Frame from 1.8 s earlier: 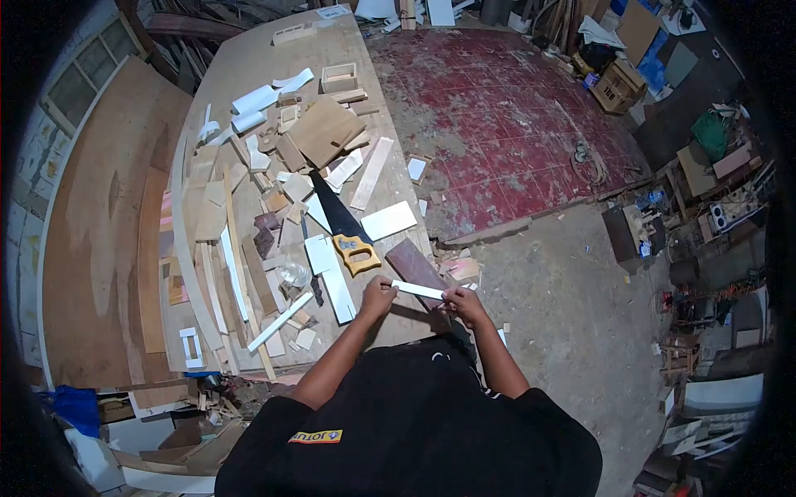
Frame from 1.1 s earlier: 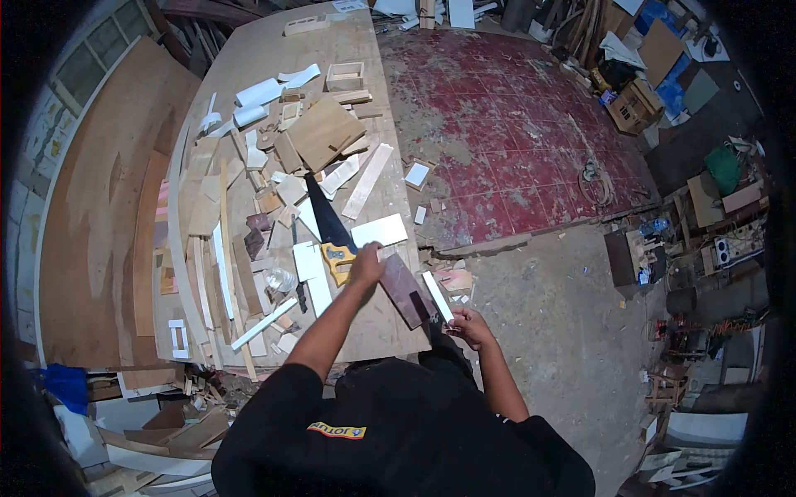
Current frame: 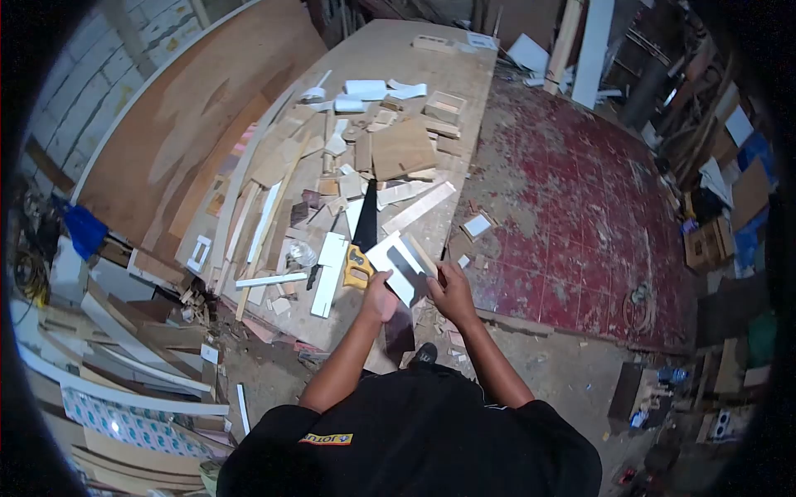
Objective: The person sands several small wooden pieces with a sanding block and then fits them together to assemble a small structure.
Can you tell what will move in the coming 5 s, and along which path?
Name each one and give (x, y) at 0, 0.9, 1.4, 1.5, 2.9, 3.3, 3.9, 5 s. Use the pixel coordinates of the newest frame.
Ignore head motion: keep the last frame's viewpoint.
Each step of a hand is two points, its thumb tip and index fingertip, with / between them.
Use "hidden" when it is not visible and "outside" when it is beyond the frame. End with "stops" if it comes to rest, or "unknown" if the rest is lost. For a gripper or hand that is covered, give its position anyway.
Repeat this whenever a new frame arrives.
short wooden strip with white face: (420, 255) (412, 261) (440, 261) (443, 259) (391, 255) (390, 249) (387, 252) (393, 255)
white rectangular panel: (398, 267) (399, 274) (411, 286) (409, 285) (381, 275) (383, 272) (381, 271) (389, 277)
left hand: (389, 269)/(396, 259) (401, 272)/(407, 262) (401, 281)/(413, 272) (398, 282)/(411, 272) (349, 264)/(368, 251) (350, 259)/(368, 250) (347, 262)/(364, 252) (370, 269)/(368, 240)
right hand: (432, 279)/(435, 266) (430, 296)/(430, 277) (448, 286)/(452, 273) (452, 283)/(456, 266) (411, 272)/(408, 257) (409, 266)/(407, 254) (406, 265)/(403, 253) (417, 268)/(412, 257)

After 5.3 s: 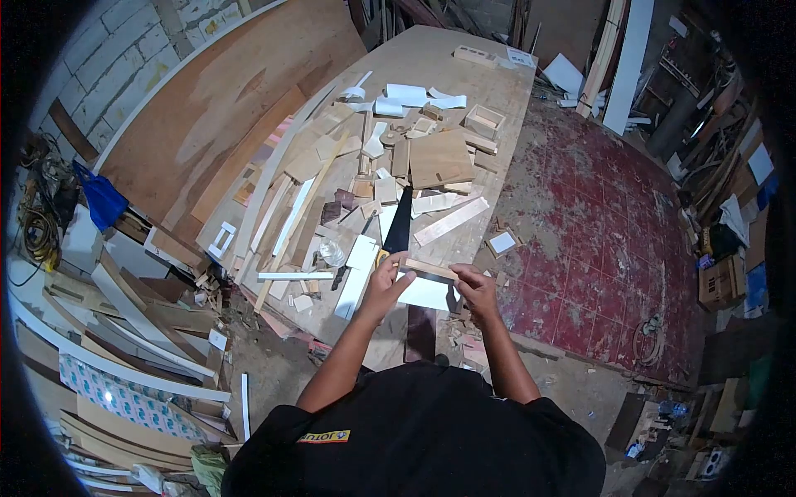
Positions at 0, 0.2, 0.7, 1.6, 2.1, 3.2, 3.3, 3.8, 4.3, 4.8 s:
short wooden strip with white face: (430, 268) (424, 266) (426, 264) (421, 262) (416, 273) (394, 275) (396, 275) (402, 271) (384, 268) (381, 269)
white rectangular panel: (425, 292) (421, 290) (424, 280) (420, 279) (418, 292) (413, 281) (415, 280) (419, 274) (406, 273) (404, 277)
left hand: (413, 275)/(413, 255) (410, 271)/(409, 260) (396, 272)/(393, 255) (390, 268)/(391, 252) (391, 270)/(397, 272) (396, 295)/(396, 290) (397, 294)/(396, 288) (401, 291)/(396, 287) (388, 283)/(392, 279) (384, 284)/(389, 278)
right hand: (456, 283)/(452, 270) (458, 283)/(452, 270) (455, 278)/(466, 253) (451, 273)/(462, 251) (446, 269)/(447, 270) (447, 257)/(442, 260) (447, 264)/(442, 267) (455, 267)/(450, 267) (413, 280)/(410, 270) (410, 283)/(406, 273)

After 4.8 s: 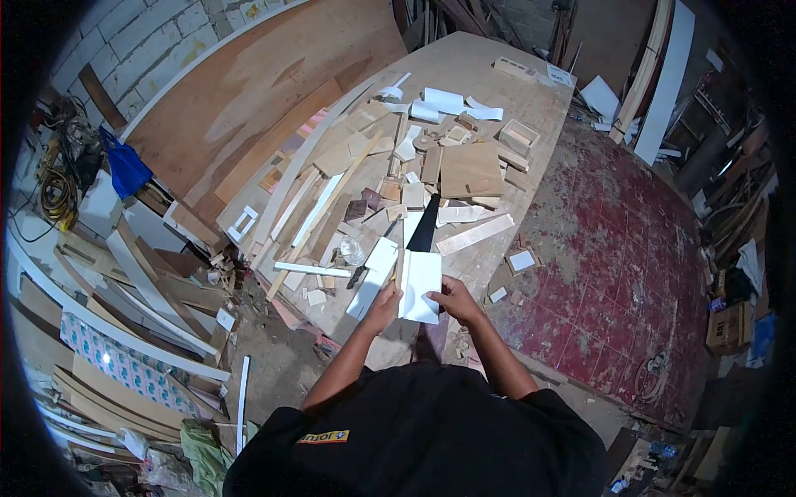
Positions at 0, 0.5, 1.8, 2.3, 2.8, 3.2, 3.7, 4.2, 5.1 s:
short wooden strip with white face: (400, 276) (407, 282) (426, 298) (428, 301) (427, 299) (426, 295) (423, 282) (424, 284) (458, 292)
white rectangular panel: (422, 287) (429, 291) (449, 307) (451, 309) (449, 307) (450, 303) (441, 293) (443, 294) (443, 301)
left hand: (401, 291)/(407, 286) (405, 295)/(411, 289) (427, 309)/(432, 299) (428, 316)/(433, 305) (429, 313)/(433, 302) (425, 308)/(430, 299) (418, 301)/(420, 292) (423, 304)/(423, 298) (439, 314)/(434, 297)
right hand: (427, 294)/(425, 284) (436, 299)/(433, 286) (453, 317)/(453, 306) (456, 318)/(455, 306) (453, 315)/(453, 304) (453, 311)/(453, 298) (441, 312)/(442, 301) (444, 312)/(444, 303) (447, 303)/(448, 289)

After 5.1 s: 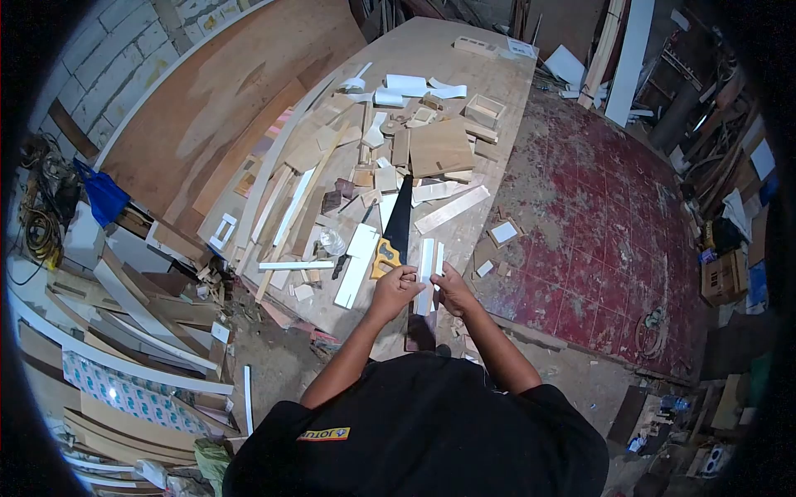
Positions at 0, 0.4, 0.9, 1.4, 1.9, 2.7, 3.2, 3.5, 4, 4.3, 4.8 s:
short wooden strip with white face: (439, 263) (438, 274) (440, 289) (443, 292) (445, 294) (444, 267) (427, 266) (398, 282) (333, 292) (309, 283) (260, 297)
white rectangular panel: (425, 275) (425, 284) (433, 293) (437, 296) (439, 297) (433, 274) (439, 261) (414, 281) (348, 285) (324, 278) (272, 288)
left hand: (423, 287)/(416, 271) (421, 292)/(416, 261) (423, 265)/(426, 254) (428, 267)/(431, 258) (424, 260)/(430, 259) (427, 264)/(427, 258) (433, 286)/(419, 267) (407, 292)/(399, 277) (338, 299)/(334, 288) (309, 290)/(316, 279) (263, 300)/(267, 291)
right hand: (430, 275)/(429, 262) (430, 285)/(430, 264) (441, 291)/(425, 274) (448, 290)/(429, 272) (450, 292)/(428, 274) (438, 271)/(432, 261) (427, 273)/(440, 257) (426, 277)/(441, 266) (417, 297)/(421, 304) (380, 299)/(383, 304) (329, 281)/(331, 277)

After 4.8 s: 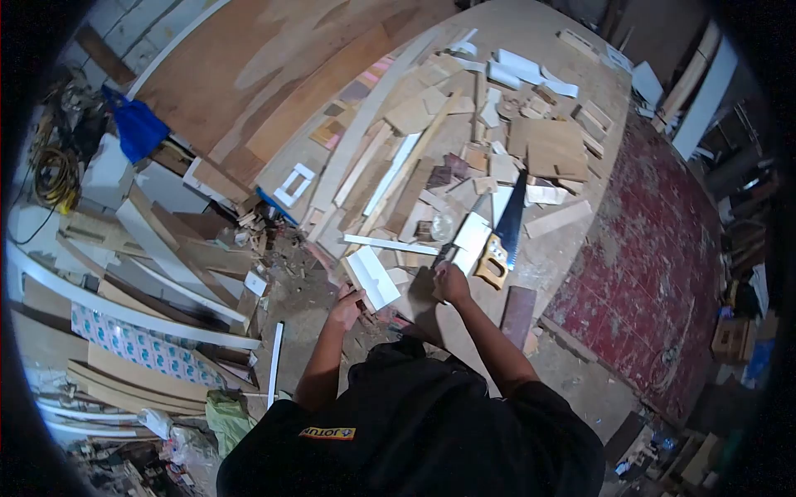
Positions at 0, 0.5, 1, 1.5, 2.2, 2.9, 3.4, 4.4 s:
short wooden strip with white face: (357, 285) (320, 280) (377, 251) (404, 249) (418, 249) (433, 256) (453, 258) (440, 264)
white rectangular panel: (374, 276) (329, 265) (390, 244) (419, 244) (436, 246) (453, 254) (472, 260) (457, 265)
long thin white-faced wooden strip: (391, 245) (374, 245) (406, 244) (438, 261) (457, 257) (471, 261) (485, 267) (473, 284)
left hand: (364, 291)/(364, 277) (326, 281)/(322, 274) (385, 258)/(384, 250) (412, 259)/(410, 251) (425, 270)/(428, 244) (438, 277)/(441, 248) (459, 280)/(462, 258) (444, 278)/(445, 266)
right hand: (437, 275)/(439, 269) (405, 256)/(407, 247) (417, 272)/(421, 254) (443, 276)/(444, 267) (459, 283)/(465, 265) (471, 289)/(480, 269) (485, 298)/(490, 282) (476, 303)/(472, 295)

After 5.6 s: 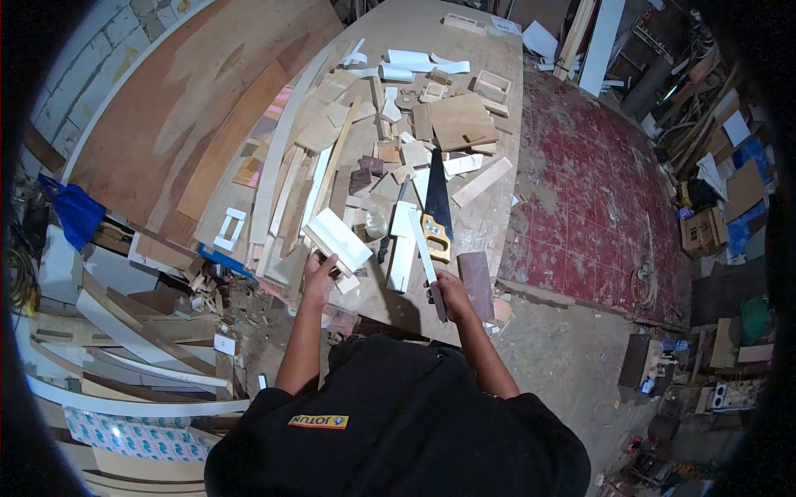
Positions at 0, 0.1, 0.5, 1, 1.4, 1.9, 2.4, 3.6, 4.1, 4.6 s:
short wooden strip with white face: (327, 251) (326, 251) (331, 262) (329, 249) (330, 253) (327, 260) (323, 261) (326, 231) (351, 223) (326, 252)
white rectangular panel: (341, 239) (340, 240) (346, 256) (341, 244) (345, 250) (339, 248) (335, 243) stops
long thin white-faced wooden strip: (427, 262) (428, 262) (439, 264) (450, 266) (429, 284) (385, 277) (350, 249) stops
long white board: (402, 246) (402, 246) (402, 246) (402, 246) (402, 246) (402, 246) (398, 234) (405, 245) (428, 247) (414, 240)
left hand: (336, 256)/(335, 247) (333, 256)/(332, 247) (337, 269)/(330, 259) (336, 251)/(330, 247) (338, 258)/(326, 254) (330, 262)/(325, 261) (334, 267)/(327, 263) (350, 240)/(332, 242) (360, 235)/(359, 237) (340, 266)/(333, 275)
right hand: (436, 283)/(427, 274) (436, 283)/(428, 273) (439, 284)/(435, 274) (442, 285)/(445, 273) (434, 305)/(430, 296) (398, 294)/(390, 280) (401, 288)/(403, 273) (409, 302)/(418, 295) (426, 304)/(432, 296) (421, 298)/(426, 288)

